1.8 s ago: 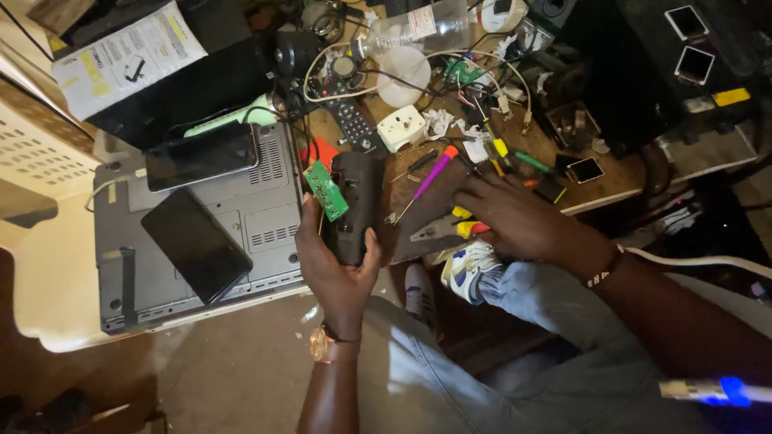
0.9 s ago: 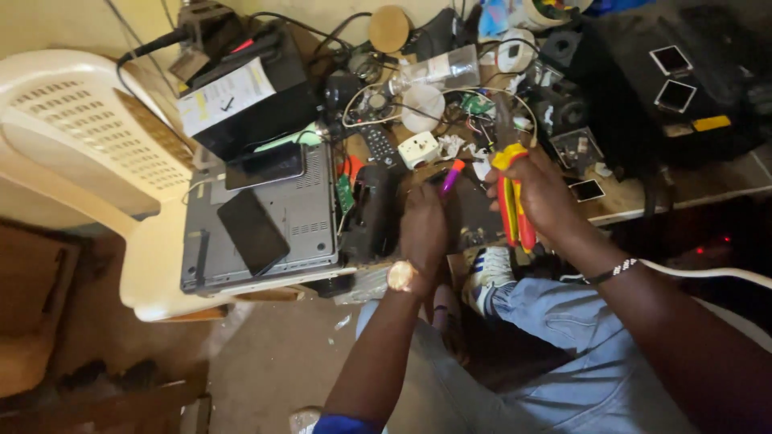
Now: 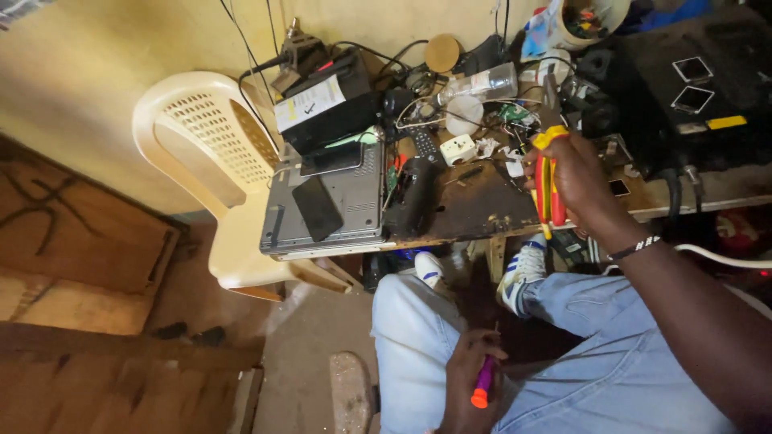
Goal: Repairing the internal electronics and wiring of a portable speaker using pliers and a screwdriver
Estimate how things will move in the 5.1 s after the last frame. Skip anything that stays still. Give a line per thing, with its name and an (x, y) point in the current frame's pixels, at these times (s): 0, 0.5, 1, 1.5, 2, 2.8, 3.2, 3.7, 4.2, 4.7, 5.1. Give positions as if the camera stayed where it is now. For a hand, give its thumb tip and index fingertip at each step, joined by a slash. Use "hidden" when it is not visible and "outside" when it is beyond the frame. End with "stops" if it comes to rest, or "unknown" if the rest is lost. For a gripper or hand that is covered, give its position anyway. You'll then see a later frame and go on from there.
red and yellow pliers: (550, 147) (545, 170) (524, 163) (501, 155) (517, 155) (531, 155) stops
purple screwdriver with orange cap: (485, 376) (474, 372) (470, 348) (469, 355) (495, 361) (498, 358) (498, 355) (498, 355) (498, 354) (496, 356) (475, 338)
left hand: (496, 364)/(506, 356) (479, 362)/(486, 349) (474, 339)/(480, 323) (477, 345)/(488, 334) (506, 347)/(516, 338) (505, 352)/(520, 340) (506, 348)/(520, 335) (507, 344)/(519, 334) (505, 347)/(520, 335) (505, 348)/(518, 337) (482, 332)/(496, 320)
right hand: (547, 148)/(534, 144) (539, 170)/(530, 165) (500, 156)/(488, 158) (500, 159)/(489, 156) (516, 157)/(499, 151) (529, 160)/(512, 151) stops

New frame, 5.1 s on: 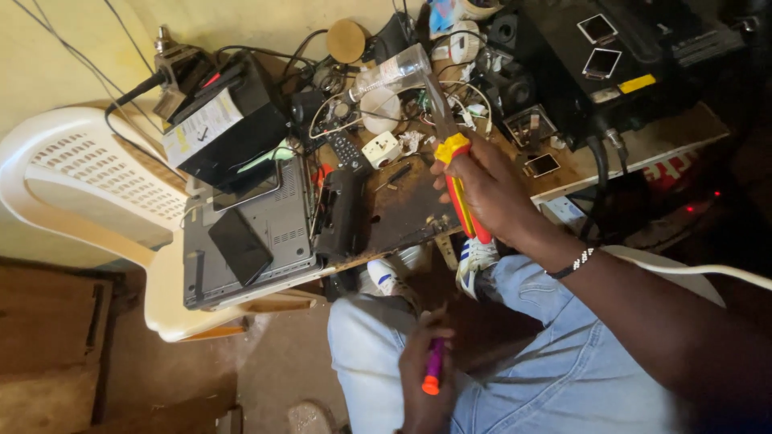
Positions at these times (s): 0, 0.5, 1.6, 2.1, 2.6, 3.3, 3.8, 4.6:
red and yellow pliers: (452, 157) (430, 177) (425, 207) (412, 218) (403, 227) (406, 227) (436, 230) (432, 229)
purple screwdriver with orange cap: (434, 359) (378, 260) (375, 237) (380, 248) (375, 251) (376, 248) (377, 266) (377, 273)
left hand: (440, 351)/(452, 336) (400, 254)/(395, 235) (368, 236)/(380, 219) (375, 245)/(385, 236) (374, 243)/(386, 235) (375, 245)/(385, 236) (381, 244)/(387, 225) (381, 247)/(391, 228)
right hand: (451, 164)/(432, 157) (430, 181)/(414, 175) (410, 221)/(413, 212) (404, 229)/(396, 225) (405, 240)/(385, 237) (404, 238)/(399, 247) (443, 240)/(434, 218) (437, 241)/(427, 221)

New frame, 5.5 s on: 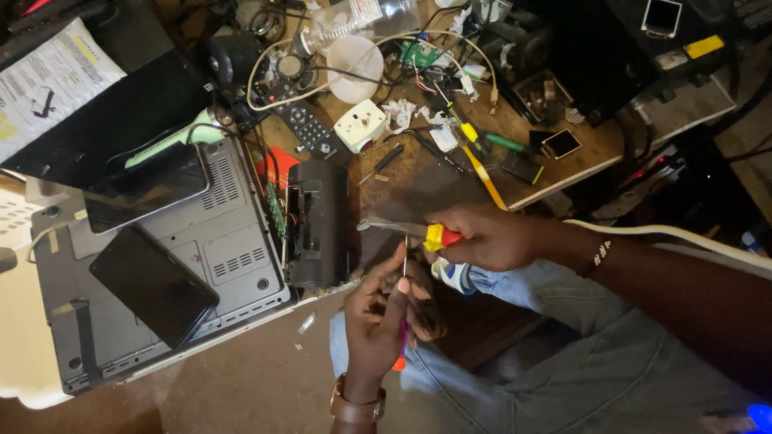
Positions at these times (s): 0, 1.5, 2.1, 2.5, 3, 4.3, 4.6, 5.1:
red and yellow pliers: (433, 236) (424, 246) (424, 244) (424, 244) (423, 242) (485, 144) (476, 143) (484, 141)
purple screwdriver with orange cap: (403, 316) (391, 309) (391, 309) (392, 309) (393, 314) (463, 186) (456, 184) (463, 185)
left hand: (403, 283)/(404, 248) (388, 276)/(395, 274) (386, 275)/(394, 272) (387, 275)/(394, 272) (388, 275)/(396, 266) (186, 253)/(124, 285) (187, 254)/(133, 283) (204, 279)/(135, 296)
right hand: (437, 256)/(420, 259) (432, 262)/(384, 238) (433, 255)/(398, 227) (433, 260)/(395, 231) (421, 255)/(386, 231) (474, 153)/(467, 136) (470, 155)/(462, 139) (479, 153)/(465, 129)

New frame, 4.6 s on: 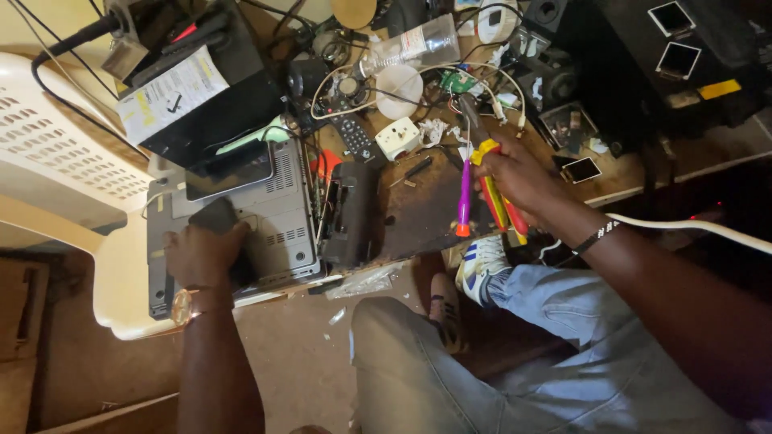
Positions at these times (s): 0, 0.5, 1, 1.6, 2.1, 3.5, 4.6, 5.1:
red and yellow pliers: (485, 160) (490, 159) (491, 160) (488, 163) (487, 162) (454, 199) (443, 222) (431, 232)
purple screwdriver with orange cap: (464, 194) (468, 194) (470, 195) (466, 198) (466, 198) (410, 267) (400, 271) (394, 271)
black smartphone: (221, 235) (227, 238) (238, 236) (238, 237) (235, 236) (225, 236) stops
left hand: (247, 225)/(206, 242) (256, 245)/(206, 250) (253, 255)/(209, 235) (255, 252)/(216, 237) (255, 250)/(211, 233) (409, 264)/(421, 256) (399, 258)/(409, 243) (399, 258)/(401, 238)
right hand: (479, 170)/(475, 156) (483, 168)/(475, 148) (480, 170)/(474, 153) (480, 175)/(476, 161) (480, 174)/(475, 160) (445, 205)/(444, 176) (452, 251)/(431, 234) (443, 262)/(418, 245)

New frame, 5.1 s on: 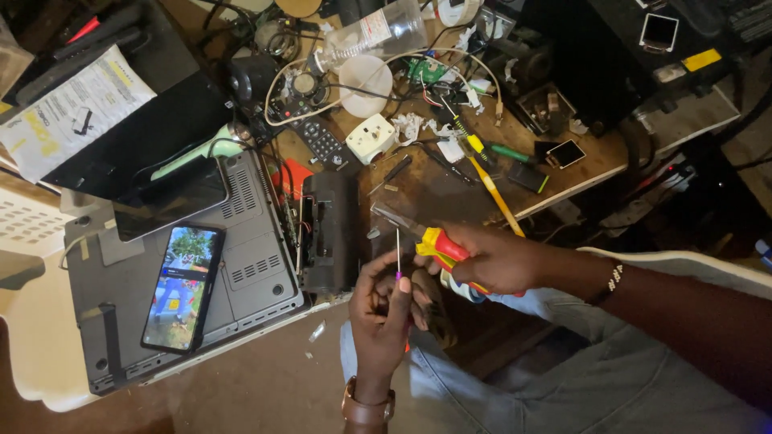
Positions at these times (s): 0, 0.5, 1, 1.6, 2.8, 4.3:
purple screwdriver with orange cap: (401, 295) (395, 303) (396, 308) (394, 310) (396, 308) (400, 307)
left hand: (405, 280)/(401, 254) (392, 285)/(384, 241) (387, 282)/(390, 239) (390, 285)/(391, 242) (396, 284)/(398, 249) (399, 287)/(395, 251)
right hand: (451, 275)/(418, 258) (453, 278)/(420, 259) (452, 276)/(418, 253) (442, 271)/(414, 248) (446, 271)/(413, 236) (436, 274)/(402, 247)

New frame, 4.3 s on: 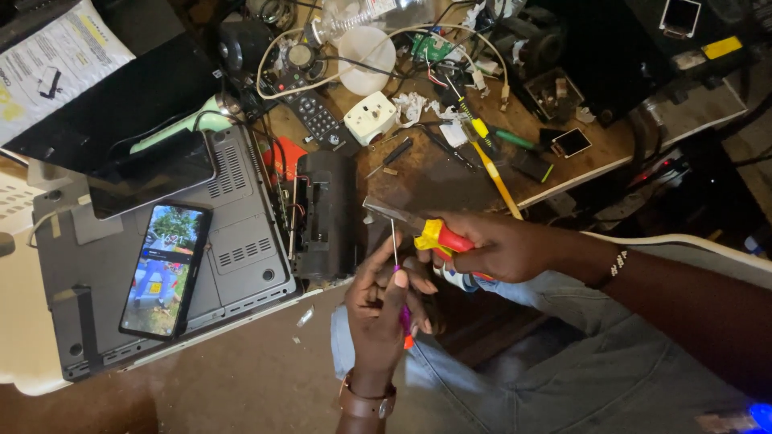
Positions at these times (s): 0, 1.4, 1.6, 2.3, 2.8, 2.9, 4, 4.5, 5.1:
red and yellow pliers: (432, 234) (436, 229) (436, 227) (434, 229) (437, 230) (437, 230) (446, 204) (443, 230) (442, 231)
purple screwdriver with orange cap: (402, 295) (392, 272) (389, 275) (395, 276) (398, 268) (398, 267) (403, 280) (390, 312) (391, 303)
left hand: (402, 274)/(397, 237) (400, 271)/(392, 236) (397, 270)/(392, 238) (399, 272)/(394, 236) (405, 269)/(394, 234) (406, 270)/(396, 233) (404, 280)/(406, 244) (386, 284)/(395, 240) (390, 281)/(396, 241)
right hand: (440, 262)/(404, 232) (450, 255)/(415, 221) (451, 254)/(418, 215) (451, 246)/(436, 226) (453, 256)/(422, 240) (454, 257)/(424, 247) (443, 229)/(430, 205) (465, 261)/(426, 217) (463, 260)/(428, 216)

